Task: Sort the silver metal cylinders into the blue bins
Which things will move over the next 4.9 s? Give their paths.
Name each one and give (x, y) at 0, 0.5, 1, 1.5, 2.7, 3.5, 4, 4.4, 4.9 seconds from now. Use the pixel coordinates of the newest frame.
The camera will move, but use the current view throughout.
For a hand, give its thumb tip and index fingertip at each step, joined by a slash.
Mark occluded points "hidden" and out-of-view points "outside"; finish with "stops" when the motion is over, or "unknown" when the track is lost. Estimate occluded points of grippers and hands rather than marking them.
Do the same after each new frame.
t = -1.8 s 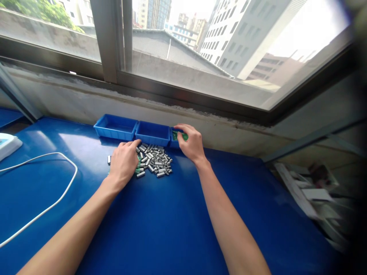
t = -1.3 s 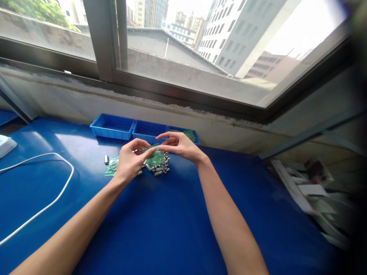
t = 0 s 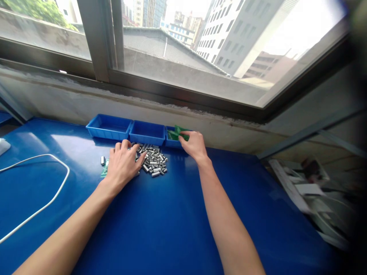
green plastic parts bag: hidden hidden (140, 160) (144, 164) (166, 134) (179, 132) stops
green plastic parts bag: (105, 170) (105, 170) (105, 170) (105, 170) (105, 170) (105, 170) (115, 159) (121, 152) (128, 144)
left hand: (145, 153)/(139, 148) (143, 147)/(138, 144) (138, 135)/(144, 141) (140, 135)/(143, 143) (157, 149)/(156, 148) (162, 161)/(164, 161) (130, 158)/(134, 142) (126, 162)/(133, 143) (132, 147)/(135, 133)
right hand: (181, 136)/(180, 134) (178, 136)/(176, 133) (159, 142)/(159, 139) (148, 164)/(142, 161) (168, 135)/(166, 131) (187, 134)/(185, 133) (158, 151)/(156, 150) (156, 154)/(154, 151) (157, 155)/(154, 151)

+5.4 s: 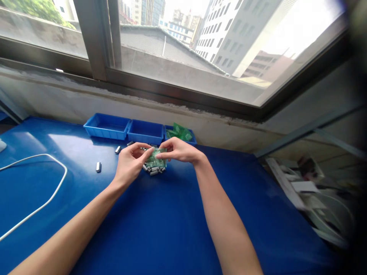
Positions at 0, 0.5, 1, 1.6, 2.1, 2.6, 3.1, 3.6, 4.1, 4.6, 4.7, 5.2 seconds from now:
green plastic parts bag: (155, 159) (160, 150) (164, 145) (178, 132) (173, 133) (179, 133) stops
left hand: (156, 149)/(153, 150) (155, 151)/(152, 141) (155, 146)/(159, 139) (162, 149)/(167, 145) (154, 154)/(160, 151) (125, 147)/(128, 141) (141, 143)/(140, 138) (143, 149)/(145, 149) (139, 153)/(143, 151) stops
right hand: (157, 159)/(159, 158) (161, 148)/(161, 148) (164, 143)/(167, 144) (187, 134)/(185, 133) (178, 136)/(173, 135) (162, 146)/(160, 147) (156, 149)/(155, 150) (159, 150)/(160, 152) (154, 155)/(153, 155) (154, 155)/(151, 154) stops

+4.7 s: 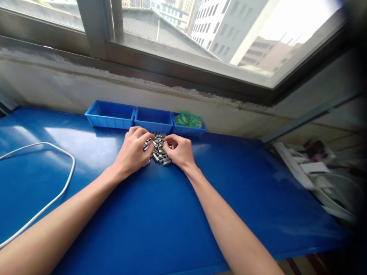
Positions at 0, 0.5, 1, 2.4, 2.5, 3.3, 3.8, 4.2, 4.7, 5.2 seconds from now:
small silver screw: hidden hidden hidden hidden hidden (175, 138) (166, 141) (156, 131) (122, 112) hidden
left hand: (153, 141)/(157, 140) (152, 140)/(156, 139) (153, 139)/(159, 133) (146, 125)/(145, 123) (154, 134)/(154, 133) (156, 142)/(161, 133) (165, 145)/(166, 144) (159, 133)/(156, 130) (124, 109)/(122, 106) (146, 126)/(148, 124)
right hand: (167, 144)/(163, 142) (166, 145)/(163, 141) (168, 139)/(172, 135) (180, 143)/(178, 142) (180, 146)/(177, 145) (177, 137)/(177, 137) (167, 141)/(167, 142) (168, 139)/(164, 140) (172, 145)/(167, 142) (172, 146)/(168, 145)

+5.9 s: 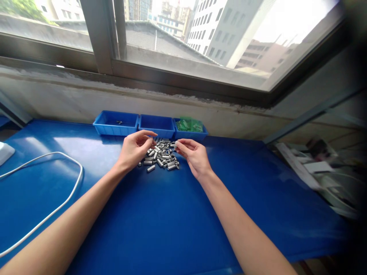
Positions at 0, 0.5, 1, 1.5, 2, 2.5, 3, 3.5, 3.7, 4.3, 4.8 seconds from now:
small silver screw: (175, 144) (167, 148) (135, 125) hidden hidden hidden hidden hidden hidden hidden hidden
small silver screw: hidden hidden hidden hidden hidden (174, 150) (170, 148) (129, 123) hidden hidden hidden
left hand: (156, 139)/(158, 136) (171, 153)/(168, 151) (137, 122)/(130, 121) (143, 125)/(141, 124) (162, 143)/(163, 142) (161, 143)/(162, 140) (173, 152)/(175, 147) (134, 121)/(130, 117) (140, 123)/(139, 121) (157, 136)/(157, 135) (169, 147)/(169, 141)
right hand: (176, 142)/(178, 141) (168, 147)/(171, 144) (175, 145)/(174, 142) (175, 151)/(171, 149) (175, 155)/(170, 151) (173, 152)/(173, 148) (173, 147)/(177, 140) (178, 147)/(177, 146) (175, 151)/(172, 148) (175, 154)/(172, 146) (177, 145)/(178, 139)

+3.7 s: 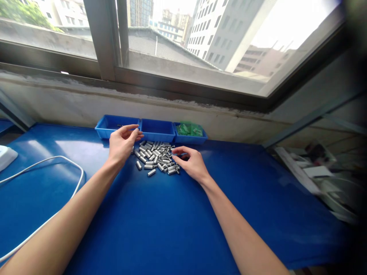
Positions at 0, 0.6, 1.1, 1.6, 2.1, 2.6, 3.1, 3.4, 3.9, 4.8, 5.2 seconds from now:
small silver screw: hidden hidden (173, 149) (167, 148) (123, 127) hidden hidden hidden hidden hidden hidden
small silver screw: hidden hidden hidden hidden hidden (172, 157) (172, 150) (169, 149) (135, 127) hidden hidden
small silver screw: hidden hidden hidden hidden hidden hidden hidden hidden hidden (171, 154) (150, 136)
left hand: (142, 128)/(140, 126) (158, 141)/(158, 140) (169, 152)/(170, 145) (168, 149)/(164, 147) (125, 119)/(132, 126) (137, 122)/(146, 134) (174, 158)/(174, 149) (170, 151)/(168, 148) (138, 126)/(136, 124) (172, 158)/(174, 152) (155, 136)/(151, 136)
right hand: (175, 156)/(172, 153) (175, 158)/(172, 151) (178, 150)/(178, 144) (172, 152)/(173, 150) (173, 160)/(172, 158) (172, 159)/(171, 155) (175, 151)/(177, 147) (174, 150)/(176, 147) (177, 162)/(173, 159) (174, 155)/(175, 149) (175, 154)/(175, 153)

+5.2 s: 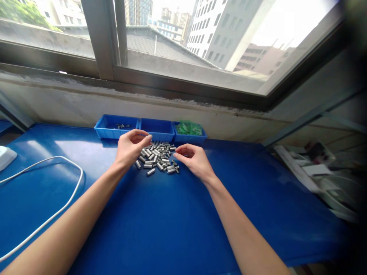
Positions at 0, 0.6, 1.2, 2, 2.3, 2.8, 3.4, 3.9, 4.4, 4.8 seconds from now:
small silver screw: hidden (171, 159) (170, 150) (140, 128) (127, 125) hidden hidden hidden hidden hidden
small silver screw: hidden hidden hidden hidden hidden hidden (174, 157) (173, 152) (169, 150) (132, 126)
small silver screw: hidden hidden hidden hidden hidden (178, 171) (184, 173) (186, 181) stops
left hand: (154, 136)/(150, 136) (145, 131)/(145, 128) (172, 155)/(171, 148) (141, 128)/(138, 127) (130, 125)/(125, 124) (158, 138)/(156, 138) (169, 154)/(169, 153) (169, 153)/(169, 150) (170, 151)/(171, 148) (134, 124)/(129, 122)
right hand: (174, 154)/(175, 152) (172, 162)/(169, 158) (173, 151)/(174, 147) (175, 151)/(175, 149) (175, 161)/(172, 158) (175, 160)/(173, 158) (176, 158)/(173, 156) (175, 151)/(175, 148) (173, 150)/(174, 149) (173, 157)/(172, 158)

